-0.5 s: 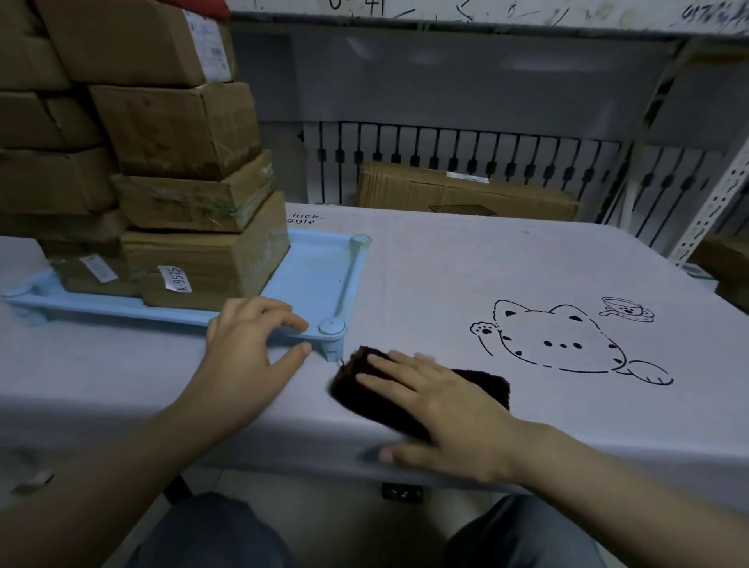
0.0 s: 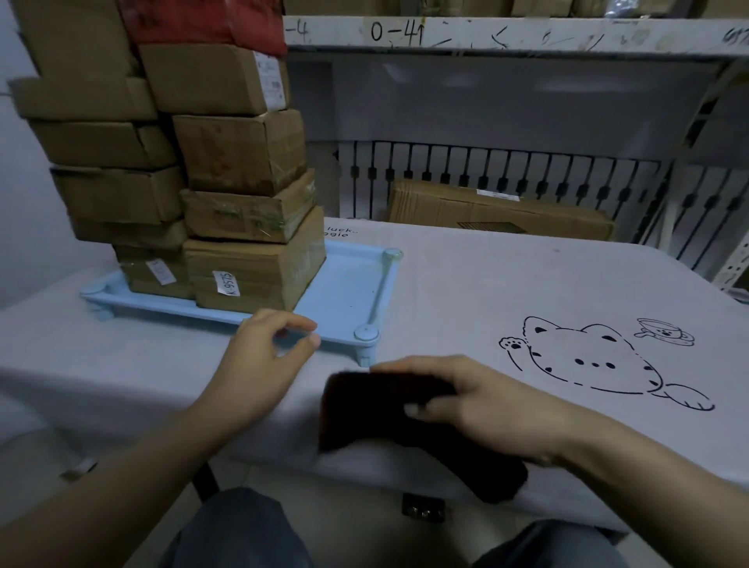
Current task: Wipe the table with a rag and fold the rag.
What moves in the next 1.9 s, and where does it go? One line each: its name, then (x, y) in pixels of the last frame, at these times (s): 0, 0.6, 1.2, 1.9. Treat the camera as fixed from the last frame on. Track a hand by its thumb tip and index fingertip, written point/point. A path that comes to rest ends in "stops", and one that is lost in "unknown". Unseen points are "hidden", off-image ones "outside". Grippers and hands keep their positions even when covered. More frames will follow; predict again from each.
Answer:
dark brown rag: (415, 427) (369, 317) (343, 270) (343, 270)
light blue tray with stacked boxes: (252, 295) (252, 295) (252, 295) (268, 277)
left hand: (315, 337)/(318, 330) (344, 304)/(343, 286) (231, 311)/(221, 320) (259, 297)/(256, 295)
right hand: (417, 404)/(373, 372) (373, 295)/(361, 284) (371, 276)/(397, 269) (386, 290)/(392, 278)

